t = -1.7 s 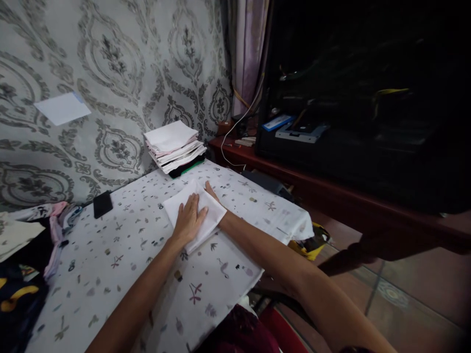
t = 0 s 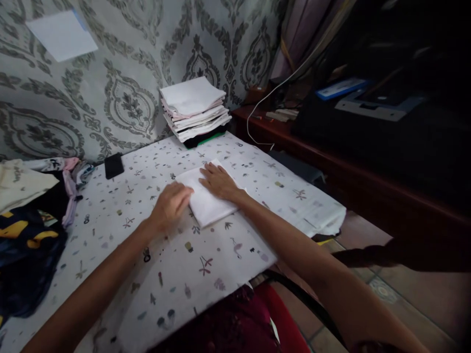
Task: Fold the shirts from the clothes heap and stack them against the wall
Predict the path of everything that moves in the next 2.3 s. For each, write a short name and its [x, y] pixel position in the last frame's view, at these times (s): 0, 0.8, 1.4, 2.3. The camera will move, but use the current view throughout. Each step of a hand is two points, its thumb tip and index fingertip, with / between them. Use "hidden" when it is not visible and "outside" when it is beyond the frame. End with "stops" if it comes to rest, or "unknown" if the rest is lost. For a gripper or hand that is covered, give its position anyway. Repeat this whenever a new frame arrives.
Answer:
left hand: [188, 195]/[193, 196] [197, 231]/[208, 226] [199, 189]/[197, 175] [204, 203]/[202, 196]

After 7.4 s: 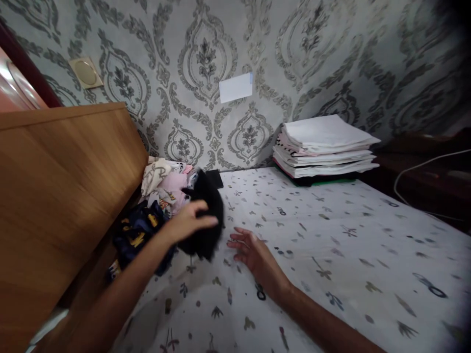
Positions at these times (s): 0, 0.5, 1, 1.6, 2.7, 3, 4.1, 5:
black shirt: [204, 216] [199, 249] [190, 255] [211, 331] outside [326, 324] [259, 284] [268, 235]
left hand: [225, 231]/[222, 232] [150, 202]/[158, 203] [166, 240]/[151, 247] [215, 292]/[191, 304] [13, 259]/[22, 262] [197, 131]/[201, 122] [183, 287]/[184, 287] unknown
right hand: [246, 232]/[233, 231] [245, 239]/[247, 227] [222, 255]/[221, 242] outside/[206, 268] unknown

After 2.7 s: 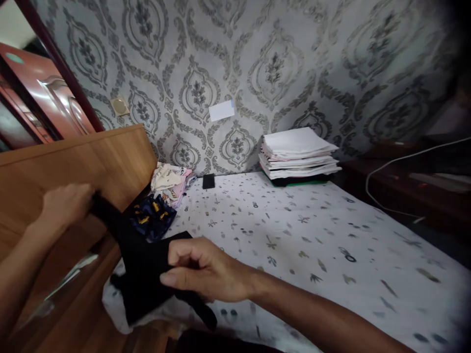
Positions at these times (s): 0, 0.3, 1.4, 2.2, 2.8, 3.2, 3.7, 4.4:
black shirt: [149, 267] [224, 234] [226, 250] [240, 219] [236, 219] [234, 220] [226, 227] [230, 246]
left hand: [93, 198]/[94, 201] [180, 143]/[184, 138] [171, 245]/[173, 247] unknown
right hand: [153, 294]/[184, 277] [284, 222]/[297, 242] [256, 197]/[256, 196] [285, 173]/[294, 171] [282, 273]/[272, 254] [311, 261]/[304, 271] [315, 277]/[302, 279] [281, 212]/[271, 209]

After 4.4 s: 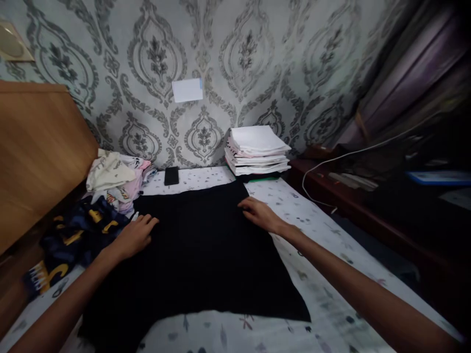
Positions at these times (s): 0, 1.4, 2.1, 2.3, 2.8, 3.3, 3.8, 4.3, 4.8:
black shirt: [195, 255] [200, 257] [201, 256] [201, 256] [198, 257] [183, 255] [195, 253] stops
left hand: [146, 234]/[158, 223] [139, 203]/[143, 201] [145, 209]/[149, 208] [147, 225]/[147, 225] [140, 201]/[145, 199] [147, 207]/[151, 201] [181, 212]/[183, 203] stops
right hand: [246, 212]/[236, 208] [250, 207]/[245, 207] [250, 207]/[245, 205] [245, 207]/[245, 203] [162, 225]/[157, 225] [189, 223]/[182, 217] [250, 206]/[243, 193] [253, 196]/[249, 193] [257, 203]/[246, 198]

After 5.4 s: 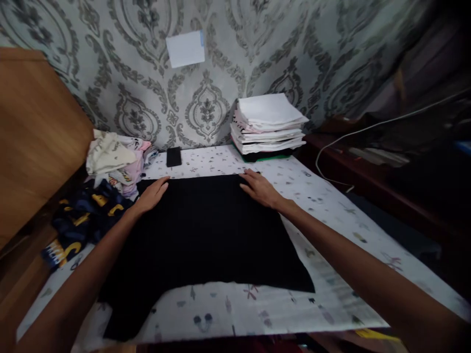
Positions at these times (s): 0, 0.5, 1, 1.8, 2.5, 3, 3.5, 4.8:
black shirt: [208, 233] [209, 230] [201, 233] [199, 224] [200, 210] [205, 208] [207, 208] [218, 210]
left hand: [168, 186]/[170, 179] [168, 220]/[172, 203] [109, 335]/[134, 291] [121, 230]/[129, 227] [137, 212]/[134, 206] unknown
right hand: [243, 186]/[239, 177] [246, 201]/[243, 188] [299, 314]/[283, 286] [292, 255]/[284, 251] [268, 226]/[270, 218] [276, 213]/[282, 221] [273, 212]/[276, 218] unknown

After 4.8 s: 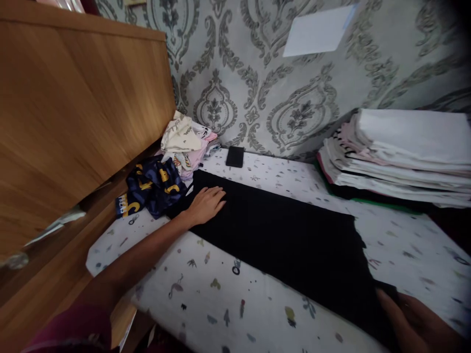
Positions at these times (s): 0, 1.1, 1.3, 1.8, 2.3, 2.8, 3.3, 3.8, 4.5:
black shirt: [280, 238] [258, 231] [262, 231] [265, 229] [270, 232] [264, 231] [272, 239] [327, 264] [270, 234]
left hand: [223, 201]/[226, 195] [169, 207]/[171, 203] [172, 207]/[172, 203] [232, 220]/[231, 203] [329, 305]/[346, 286] [350, 219]/[354, 216] [350, 222]/[353, 221] [460, 238]/outside [288, 193]/[292, 190]

